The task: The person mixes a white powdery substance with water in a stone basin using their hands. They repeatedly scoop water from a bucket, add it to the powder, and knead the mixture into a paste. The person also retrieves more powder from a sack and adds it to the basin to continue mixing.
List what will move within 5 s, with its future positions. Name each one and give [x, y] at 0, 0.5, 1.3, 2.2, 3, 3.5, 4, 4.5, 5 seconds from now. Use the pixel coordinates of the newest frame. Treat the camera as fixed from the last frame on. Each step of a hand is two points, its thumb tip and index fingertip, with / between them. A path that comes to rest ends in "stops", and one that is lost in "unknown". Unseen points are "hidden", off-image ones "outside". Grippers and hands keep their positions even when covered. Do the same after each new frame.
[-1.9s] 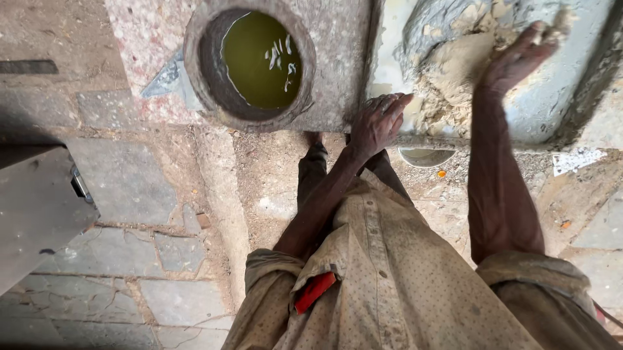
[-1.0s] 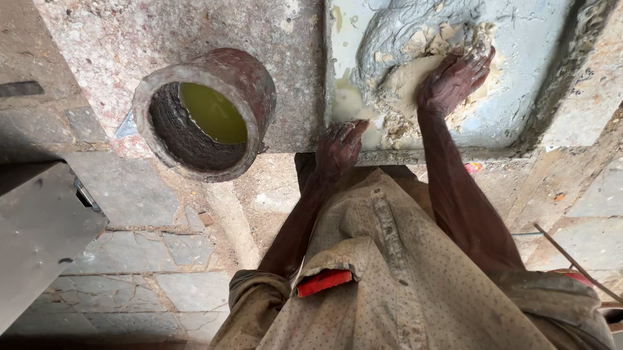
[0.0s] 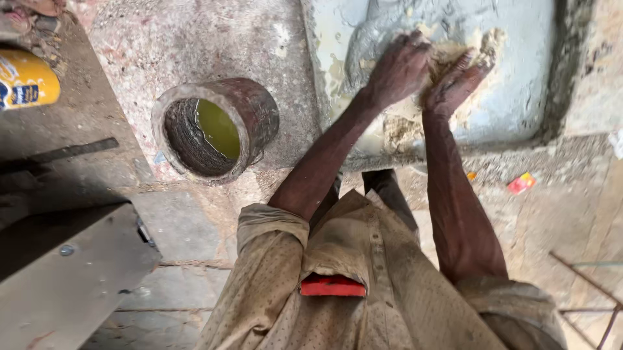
beige lump of paste: [436, 66] [418, 68] [398, 67] [387, 90] [400, 117] [399, 114] [395, 92] [395, 96] [396, 100]
left hand: [426, 62]/[425, 51] [410, 66]/[403, 64] [381, 71]/[378, 77] [377, 91]/[373, 95] [395, 123]/[367, 95] [403, 140]/[385, 93] [395, 120]/[382, 67] [399, 112]/[379, 76] [393, 125]/[382, 74]
right hand: [466, 60]/[486, 62] [425, 66]/[452, 64] [419, 49]/[446, 40] [416, 78]/[443, 74] [409, 117]/[426, 86] [411, 135]/[415, 105] [402, 111]/[410, 98] [391, 120]/[406, 104] [396, 128]/[414, 88]

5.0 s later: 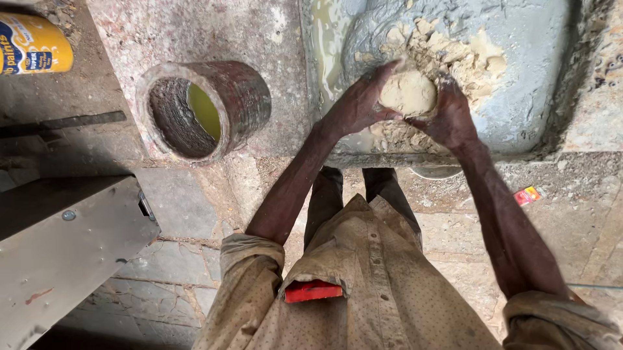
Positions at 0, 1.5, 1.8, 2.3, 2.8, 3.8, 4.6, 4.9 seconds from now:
beige lump of paste: [409, 92] [410, 104] [412, 116] [405, 111] [396, 96] [415, 89] [384, 96] [387, 93]
left hand: [402, 119]/[396, 64] [408, 129]/[398, 76] [404, 141]/[392, 97] [407, 132]/[391, 87] [396, 128]/[381, 86] [380, 97]/[347, 56] [367, 90]/[350, 65] [388, 105]/[383, 68]
right hand: [406, 122]/[429, 80] [411, 127]/[433, 87] [415, 135]/[436, 104] [410, 130]/[432, 98] [405, 118]/[428, 91] [417, 118]/[448, 88] [382, 123]/[404, 80] [393, 119]/[403, 86]

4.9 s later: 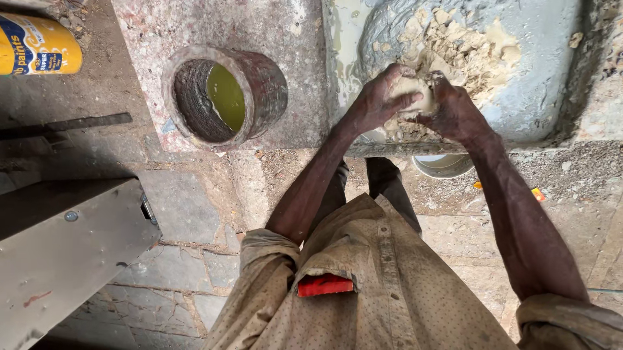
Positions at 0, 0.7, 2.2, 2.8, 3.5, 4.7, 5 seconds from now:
beige lump of paste: [413, 93] [408, 88] [422, 95] [409, 95] [419, 87] [425, 75] [434, 75]
left hand: [415, 104]/[409, 69] [395, 89]/[392, 66] [406, 99]/[399, 71] [413, 104]/[409, 76] [418, 84]/[409, 66] [407, 81]/[404, 57] [398, 71]/[401, 56]
right hand: [417, 119]/[427, 88] [412, 111]/[426, 85] [413, 119]/[433, 86] [410, 118]/[419, 95] [405, 112]/[425, 97] [439, 80]/[455, 63] [487, 55]/[485, 57]

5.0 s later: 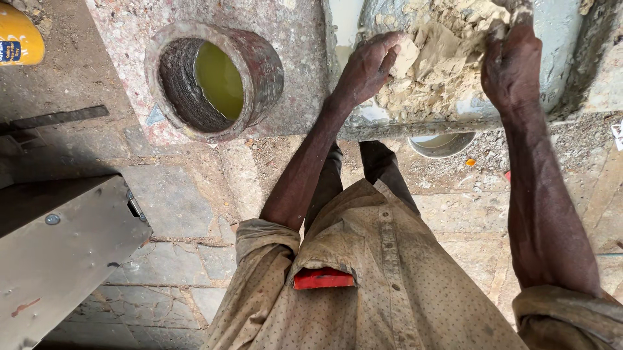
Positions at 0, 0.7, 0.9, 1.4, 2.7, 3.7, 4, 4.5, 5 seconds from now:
beige lump of paste: [436, 53] [430, 49] [432, 41] [439, 75] [456, 70] [461, 75] [454, 75] stops
left hand: [397, 51]/[400, 34] [380, 81]/[374, 67] [382, 83]/[377, 76] [383, 50]/[385, 44] [372, 33]/[366, 14] [421, 62]/[416, 21] [407, 74]/[376, 40] [437, 144]/[430, 138] [436, 108]/[426, 110]
right hand: [494, 29]/[491, 32] [419, 84]/[423, 80] [429, 75]/[432, 69] [465, 57]/[474, 50] [416, 82]/[427, 72] [487, 41]/[517, 21] [540, 123]/[534, 110] [463, 172]/[455, 165] [453, 127]/[446, 121]

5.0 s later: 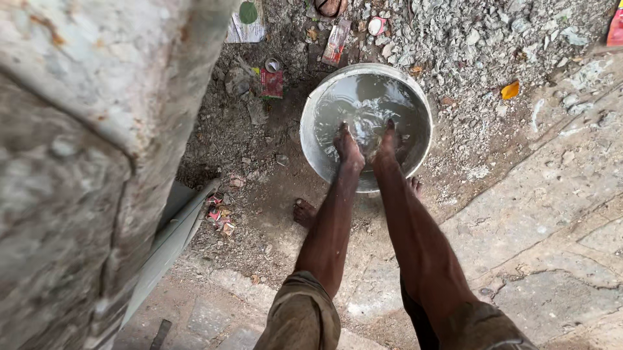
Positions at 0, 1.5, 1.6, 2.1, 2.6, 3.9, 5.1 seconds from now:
beige lump of paste: [5, 290] [5, 290] [5, 290] [5, 290] [5, 290] [5, 290] [127, 176]
left hand: [340, 120]/[344, 123] [9, 237]/[42, 166] [28, 237]/[55, 176] [120, 231]/[125, 202] [155, 233]/[145, 202] [126, 215]/[102, 197] [184, 247]/[147, 235]
right hand: [382, 116]/[376, 112] [27, 121]/[17, 126] outside outside [145, 136]/[138, 125] [84, 179]/[68, 161] [197, 189]/[183, 175]

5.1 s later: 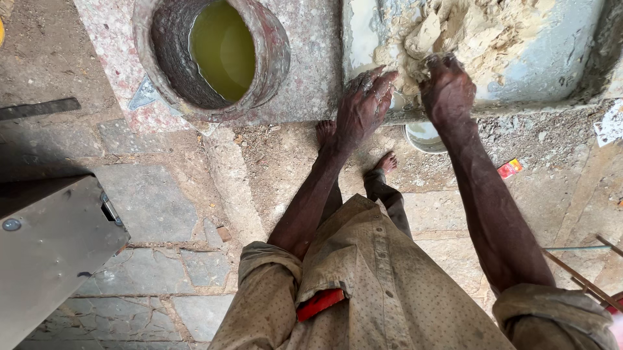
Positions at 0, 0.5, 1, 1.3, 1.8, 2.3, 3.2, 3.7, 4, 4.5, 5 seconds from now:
beige lump of paste: [448, 39] [440, 45] [436, 40] [437, 38] [438, 40] [439, 38] [434, 50] [427, 47] [426, 43] [428, 51] [432, 44]
left hand: [385, 101]/[391, 73] [391, 99]/[392, 75] [389, 96]/[387, 75] [390, 97]/[388, 71] [391, 98]/[390, 75] [389, 101]/[390, 76] [387, 99]/[388, 75] [386, 95]/[385, 76] [384, 97]/[382, 74] [386, 88]/[382, 66] [388, 87]/[383, 65]
right hand: [432, 80]/[431, 63] [426, 76]/[420, 68] [423, 62]/[424, 59] [432, 64]/[434, 55] [417, 70]/[421, 56] [421, 68]/[423, 58] [426, 74]/[425, 67] [414, 78]/[418, 67] [410, 70]/[414, 62] [420, 76]/[423, 60] [428, 66]/[428, 56]

